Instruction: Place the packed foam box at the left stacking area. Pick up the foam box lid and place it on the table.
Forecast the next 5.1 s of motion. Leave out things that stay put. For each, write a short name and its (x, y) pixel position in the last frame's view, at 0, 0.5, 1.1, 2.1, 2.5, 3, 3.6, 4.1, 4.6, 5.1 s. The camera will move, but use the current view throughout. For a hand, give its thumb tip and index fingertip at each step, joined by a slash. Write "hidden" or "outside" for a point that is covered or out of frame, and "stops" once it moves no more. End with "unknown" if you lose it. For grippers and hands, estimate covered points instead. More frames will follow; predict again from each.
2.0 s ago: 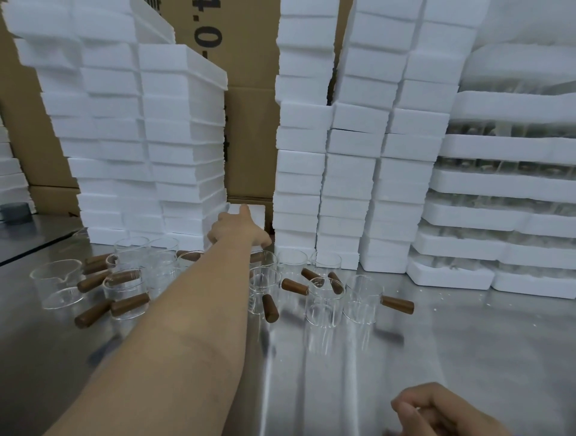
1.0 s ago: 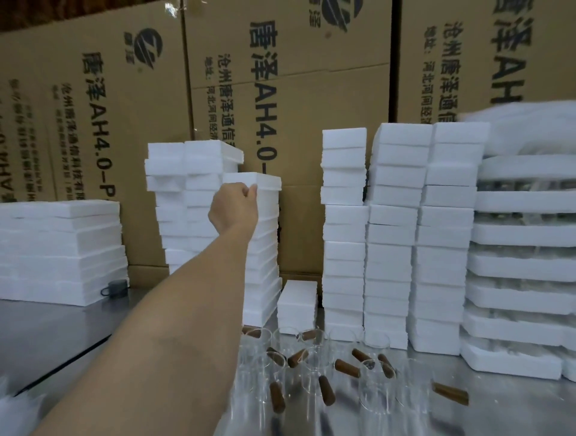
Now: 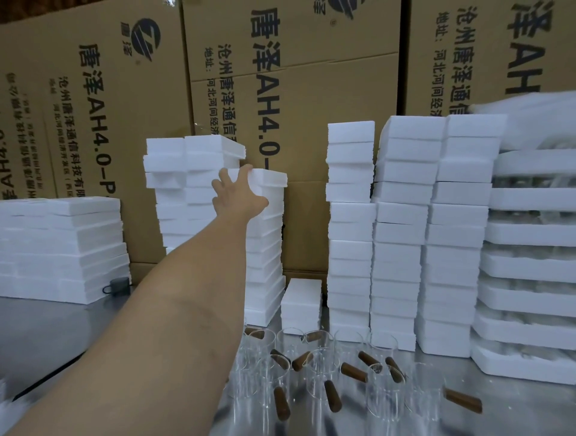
white foam box base: hidden hidden (313, 314) outside outside outside outside outside outside outside

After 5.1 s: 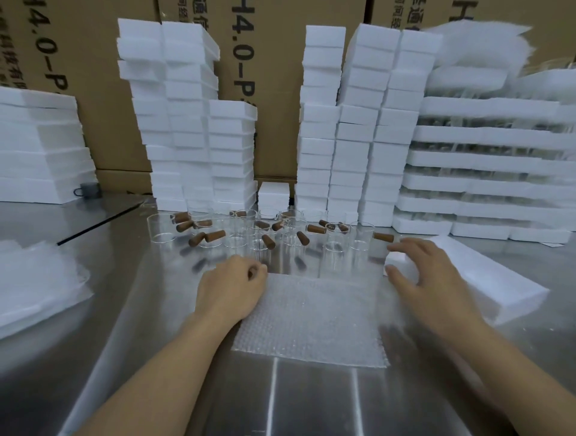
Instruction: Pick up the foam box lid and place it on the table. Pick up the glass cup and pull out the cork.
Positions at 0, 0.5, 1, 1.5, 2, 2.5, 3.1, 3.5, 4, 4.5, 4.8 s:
white foam box base: (486, 277) (458, 265) (451, 263) (455, 260) (467, 268) (478, 275) stops
glass cup with wooden handle: (212, 234) (205, 234) (203, 235) (194, 247) (204, 219) (308, 224) (346, 223) (337, 200) (343, 213) (337, 217) (335, 227)
left hand: (260, 264)/(261, 277) (221, 239)/(211, 226) (222, 232)/(207, 235) (177, 252)/(186, 243) (198, 230)/(176, 204) (319, 251)/(294, 225) (348, 259)/(323, 210) (358, 246)/(343, 213) (348, 252)/(346, 246) (351, 249)/(334, 227) (355, 257)/(325, 194)
right hand: (389, 269)/(387, 253) (400, 262)/(394, 263) (395, 268)/(389, 272) (395, 271)/(389, 275) (393, 275)/(387, 278) (372, 278)/(370, 281) (331, 274)/(328, 282) (375, 248)/(342, 252) (351, 262)/(322, 273) (357, 254)/(334, 260) (383, 241)/(363, 244)

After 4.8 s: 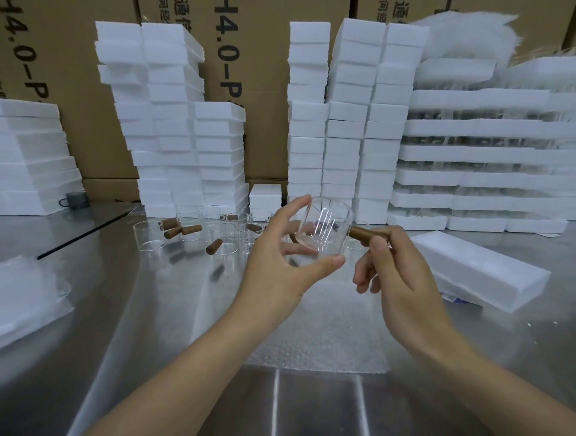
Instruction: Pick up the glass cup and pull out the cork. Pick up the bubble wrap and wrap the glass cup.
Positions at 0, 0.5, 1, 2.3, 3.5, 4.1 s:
bubble wrap sheet: (320, 328) (320, 328) (320, 328) (320, 328) hidden (302, 260)
glass cup with wooden handle: (324, 226) (329, 232) (338, 233) (335, 236) (362, 224) (320, 254)
left hand: (346, 256)/(312, 191) (344, 259)/(314, 212) (339, 262)/(302, 187) (318, 232)/(346, 247) unknown
right hand: (375, 238)/(354, 242) (350, 254)/(348, 225) (340, 263)/(356, 219) (343, 247)/(337, 232) (368, 243)/(359, 255) (350, 269)/(349, 284)

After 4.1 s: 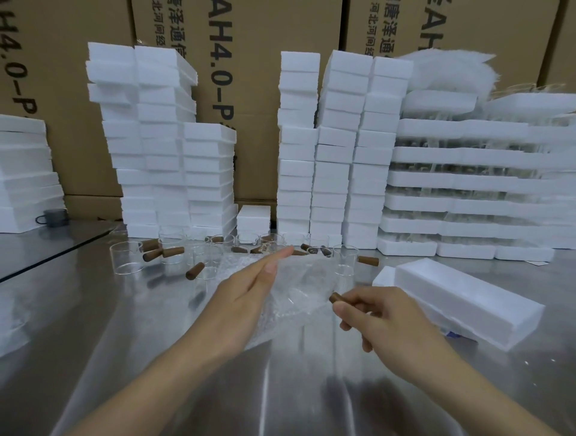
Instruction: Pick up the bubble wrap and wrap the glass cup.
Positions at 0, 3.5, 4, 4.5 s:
bubble wrap sheet: (284, 292) (359, 324) (350, 328) (319, 286)
glass cup with wooden handle: (306, 283) (330, 299) (321, 303) (289, 277)
left hand: (273, 260)/(293, 245) (323, 314)/(314, 277) (321, 303)/(317, 280) (289, 270)/(292, 267)

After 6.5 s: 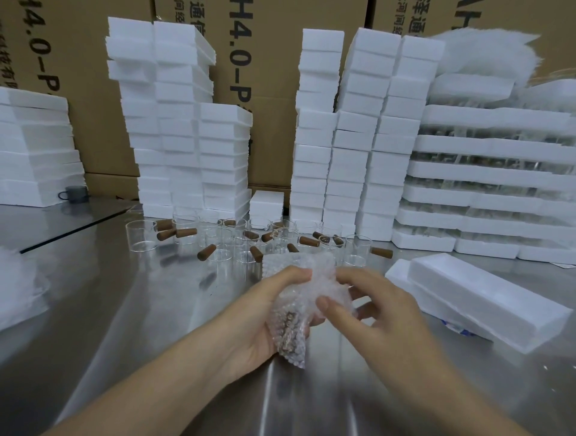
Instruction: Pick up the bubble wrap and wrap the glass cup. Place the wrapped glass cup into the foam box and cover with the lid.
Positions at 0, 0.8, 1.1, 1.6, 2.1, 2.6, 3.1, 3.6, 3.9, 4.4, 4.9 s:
white foam box base: (490, 300) (490, 300) (490, 300) (490, 300) (490, 300) (490, 300) (490, 300) (490, 300) (494, 297) (326, 312) (308, 332)
bubble wrap sheet: (304, 301) (283, 289) (300, 299) (293, 297) (315, 291) (318, 297) (307, 285) (284, 278) (265, 266) (252, 243) (298, 272)
glass cup with wooden handle: (301, 280) (281, 271) (301, 277) (293, 273) (307, 282) (304, 289) (295, 281) (275, 278) (256, 270) (248, 253) (288, 275)
left hand: (323, 285)/(333, 283) (314, 261)/(307, 261) (339, 276)/(333, 282) (329, 269)/(326, 275) (325, 267)/(321, 261) (338, 315)/(334, 290) (336, 298)/(323, 277) (313, 273)/(302, 267) (277, 242)/(269, 250) (247, 215)/(258, 231) (317, 261)/(290, 252)
right hand: (319, 299)/(319, 282) (325, 306)/(319, 258) (310, 340)/(298, 316) (300, 352)/(284, 297) (325, 307)/(318, 290) (331, 319)/(319, 288) (331, 294)/(336, 290) (338, 289)/(328, 271) (438, 286)/(445, 259) (308, 329)/(296, 294) (337, 334)/(333, 286)

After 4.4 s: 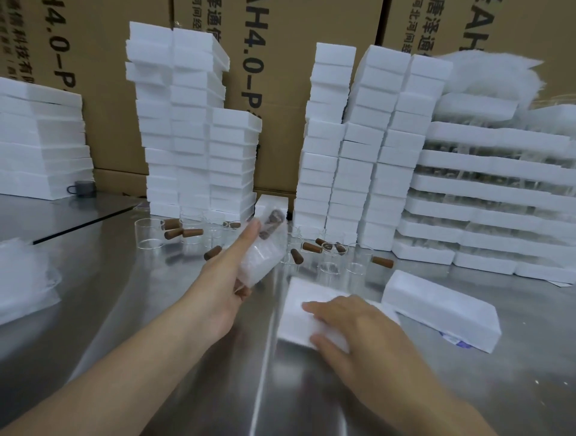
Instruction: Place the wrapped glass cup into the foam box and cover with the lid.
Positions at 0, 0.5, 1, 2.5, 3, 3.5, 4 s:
white foam box base: (331, 316) (314, 335) (314, 333) (304, 331) stops
white foam box lid: (441, 308) (441, 308) (441, 308) (441, 308) (441, 308) (434, 300) (350, 261)
bubble wrap sheet: (263, 247) (306, 277) (312, 292) (295, 297) (297, 307) stops
glass cup with wooden handle: (257, 256) (295, 279) (301, 294) (286, 297) (288, 306) stops
left hand: (258, 219)/(266, 235) (324, 268)/(296, 257) (324, 286)/(296, 282) (314, 306)/(282, 284) (298, 268)/(311, 260) (255, 262)/(269, 262) (298, 262)/(303, 217)
right hand: (311, 332)/(301, 298) (340, 338)/(336, 292) (337, 334)/(339, 298) (333, 335)/(321, 286) (348, 314)/(335, 281) (436, 304)/(427, 291) (376, 278)/(365, 243)

